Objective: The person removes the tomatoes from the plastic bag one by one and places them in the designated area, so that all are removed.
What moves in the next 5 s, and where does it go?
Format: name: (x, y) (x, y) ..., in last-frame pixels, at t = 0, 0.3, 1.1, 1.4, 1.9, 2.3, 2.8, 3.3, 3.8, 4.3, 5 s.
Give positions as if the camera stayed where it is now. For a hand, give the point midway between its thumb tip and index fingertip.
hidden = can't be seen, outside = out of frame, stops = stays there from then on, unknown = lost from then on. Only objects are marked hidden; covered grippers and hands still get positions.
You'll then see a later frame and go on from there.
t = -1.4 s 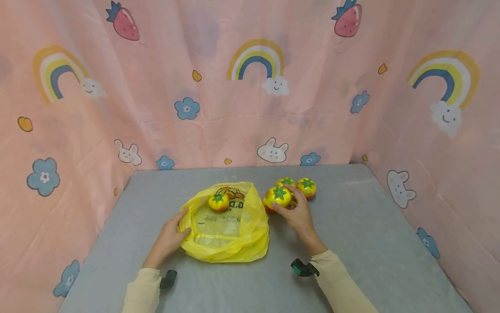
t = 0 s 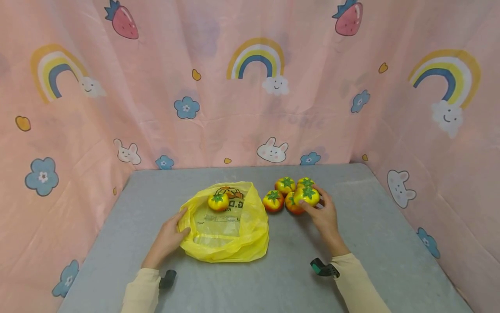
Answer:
yellow-red tomato: (306, 198) (311, 198) (320, 199) (321, 200) (321, 203) stops
right hand: (313, 192) (317, 193) (327, 193) (329, 195) (329, 198) (327, 199) (331, 193) (329, 185) (315, 183) (300, 185) (276, 193)

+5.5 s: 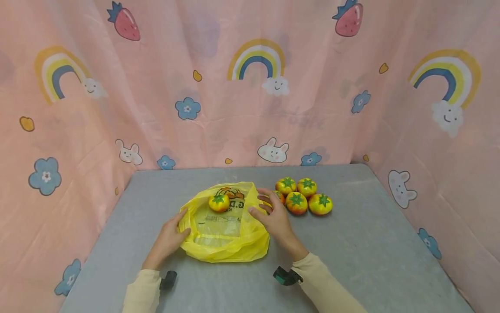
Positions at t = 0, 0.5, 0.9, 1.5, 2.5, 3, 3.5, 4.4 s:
right hand: (260, 198) (243, 197) (234, 196) (230, 194) (226, 198) (222, 200) (221, 200) (225, 196)

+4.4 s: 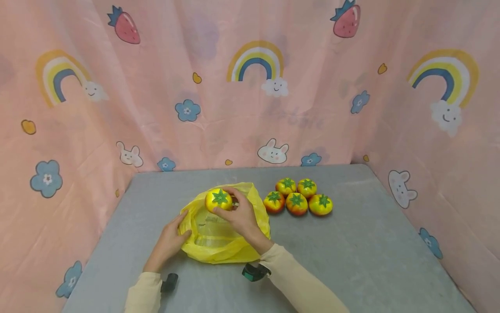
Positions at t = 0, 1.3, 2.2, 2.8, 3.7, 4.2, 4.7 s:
yellow-red tomato: (219, 201) (246, 201) (266, 210) (275, 212) (282, 220) stops
right hand: (226, 197) (253, 197) (272, 206) (282, 208) (289, 216) stops

